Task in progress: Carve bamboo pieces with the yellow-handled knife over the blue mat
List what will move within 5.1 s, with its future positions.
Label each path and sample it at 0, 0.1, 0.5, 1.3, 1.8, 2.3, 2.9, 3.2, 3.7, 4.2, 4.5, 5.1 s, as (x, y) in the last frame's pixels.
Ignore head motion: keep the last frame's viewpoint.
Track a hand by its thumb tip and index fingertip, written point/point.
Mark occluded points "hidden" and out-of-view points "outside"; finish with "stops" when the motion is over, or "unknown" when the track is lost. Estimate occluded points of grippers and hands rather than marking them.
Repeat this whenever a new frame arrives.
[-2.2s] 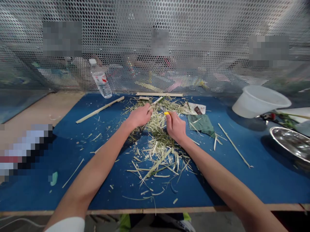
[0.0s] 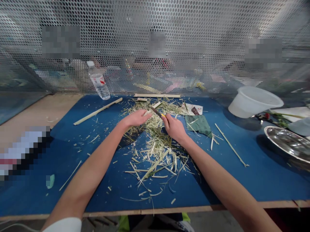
yellow-handled knife: (163, 117) (169, 112) (161, 122) (160, 124) (159, 124) (159, 125) (165, 116) (163, 118) (162, 120) (162, 120) (162, 119) (164, 117)
wide split bamboo strip with green skin: (127, 127) (124, 129) (118, 133) (118, 133) (119, 132) (120, 132) (123, 128) (130, 124) stops
left hand: (152, 115)/(147, 121) (150, 117)/(146, 122) (150, 120)/(145, 123) (150, 119)/(144, 123) (150, 120)/(144, 123) (149, 121)/(144, 122) (150, 116)/(145, 116) (154, 116)/(151, 117) (159, 116)/(150, 119) stops
right hand: (163, 117)/(164, 119) (168, 114)/(168, 118) (159, 124)/(158, 120) (159, 124)/(158, 120) (160, 126)/(160, 124) (156, 124)/(158, 124) (165, 119)/(160, 118) (162, 121)/(162, 117) (161, 121)/(159, 118) (161, 122)/(158, 117) (161, 121)/(159, 115) (164, 119)/(163, 111)

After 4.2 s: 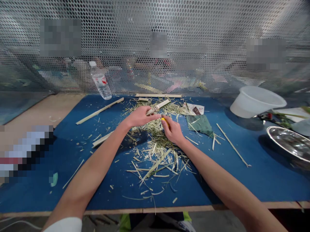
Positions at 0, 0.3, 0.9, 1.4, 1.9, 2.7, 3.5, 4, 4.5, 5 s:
yellow-handled knife: (163, 119) (163, 118) (165, 116) (165, 115) (167, 120) (165, 120) (159, 123) (159, 122) (160, 126) (163, 126)
wide split bamboo strip with green skin: (132, 123) (131, 123) (131, 123) (133, 124) (135, 122) (121, 133) stops
left hand: (160, 116)/(151, 119) (159, 115)/(149, 118) (160, 114)/(149, 119) (161, 111)/(151, 116) (165, 112)/(154, 118) (150, 120)/(146, 117) stops
right hand: (162, 121)/(160, 117) (162, 120)/(160, 115) (165, 118)/(164, 110) (164, 117)/(164, 110) (170, 113)/(162, 122) (164, 123)/(161, 115) (159, 125)/(156, 118) (161, 125)/(157, 115) (162, 127)/(157, 116) (160, 121)/(156, 118)

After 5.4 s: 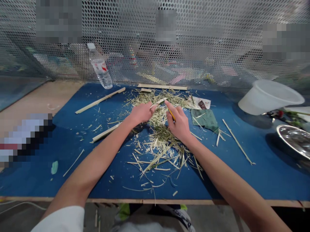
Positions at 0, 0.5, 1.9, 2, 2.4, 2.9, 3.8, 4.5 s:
wide split bamboo strip with green skin: (130, 120) (136, 116) (139, 114) (139, 114) (140, 115) (138, 115) (135, 117) (135, 118)
left hand: (156, 107)/(151, 109) (161, 105)/(157, 105) (171, 110)/(159, 112) (172, 110)/(159, 113) (173, 110)/(160, 112) (171, 108)/(160, 111) (169, 108)/(157, 109) (169, 107)/(158, 107)
right hand: (168, 115)/(165, 102) (167, 114)/(167, 111) (170, 114)/(167, 114) (170, 114)/(167, 113) (171, 113)/(169, 108) stops

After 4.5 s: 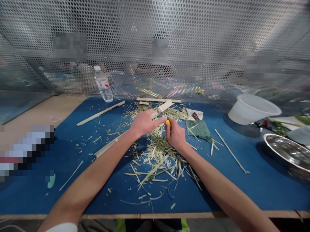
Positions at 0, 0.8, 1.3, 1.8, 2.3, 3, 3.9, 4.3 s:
yellow-handled knife: (168, 122) (168, 123) (164, 129) (163, 131) (161, 129) (171, 120) (169, 123) (169, 124)
wide split bamboo strip with green skin: (134, 129) (129, 135) (123, 137) (124, 137) (124, 138) (123, 132) (138, 128) (137, 129)
left hand: (166, 119)/(155, 119) (154, 123)/(151, 125) (153, 126)/(149, 124) (154, 127)/(150, 126) (154, 125)/(150, 126) (155, 119)/(151, 123) (164, 123)/(159, 123) (165, 120)/(156, 124)
right hand: (166, 124)/(166, 120) (165, 125)/(167, 123) (165, 131)/(165, 132) (166, 132)/(166, 133) (163, 131)/(162, 130) (171, 122)/(168, 120) (166, 126)/(164, 125) (165, 125)/(163, 123)

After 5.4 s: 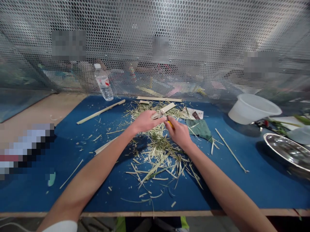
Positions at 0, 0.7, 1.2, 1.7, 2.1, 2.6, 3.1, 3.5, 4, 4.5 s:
yellow-handled knife: (170, 122) (177, 121) (170, 132) (172, 135) (174, 138) (176, 139) stops
wide split bamboo strip with green skin: (136, 128) (127, 121) (128, 120) (132, 125) (137, 125) (136, 124) (132, 119) (133, 121) (136, 121) (137, 121)
left hand: (165, 119)/(157, 124) (154, 114)/(148, 116) (156, 127)/(154, 124) (162, 129)/(159, 127) (164, 127)/(161, 126) (166, 132)/(164, 129) (159, 125)/(160, 122) (164, 126)/(160, 122) (169, 129)/(162, 127) (171, 129)/(163, 126)
right hand: (166, 124)/(165, 119) (172, 123)/(170, 125) (165, 128)/(166, 119) (168, 130)/(168, 131) (169, 128)/(170, 129) (170, 127)/(171, 129) (165, 129)/(166, 127) (167, 125)/(167, 122) (175, 118)/(174, 128) (177, 117)/(176, 129)

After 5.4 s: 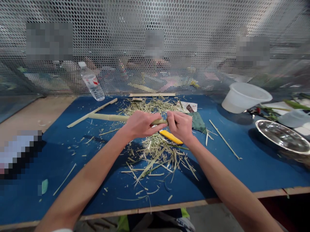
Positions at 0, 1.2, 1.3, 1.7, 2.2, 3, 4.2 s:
yellow-handled knife: (168, 135) (168, 135) (168, 135) (165, 131) (157, 127) (154, 126) (148, 129)
wide split bamboo strip with green skin: (128, 119) (124, 120) (123, 123) (116, 129) (117, 136) (117, 138) (119, 139)
left hand: (164, 125)/(155, 125) (154, 113)/(151, 111) (152, 111)/(150, 108) (143, 111)/(140, 111) (146, 121)/(142, 121) (147, 121)/(143, 122) (146, 120)/(142, 124)
right hand: (168, 113)/(169, 125) (164, 116)/(169, 106) (163, 121)/(169, 116) (162, 130)/(166, 129) (158, 126)/(156, 121) (155, 127)/(155, 123) (154, 128)/(153, 124)

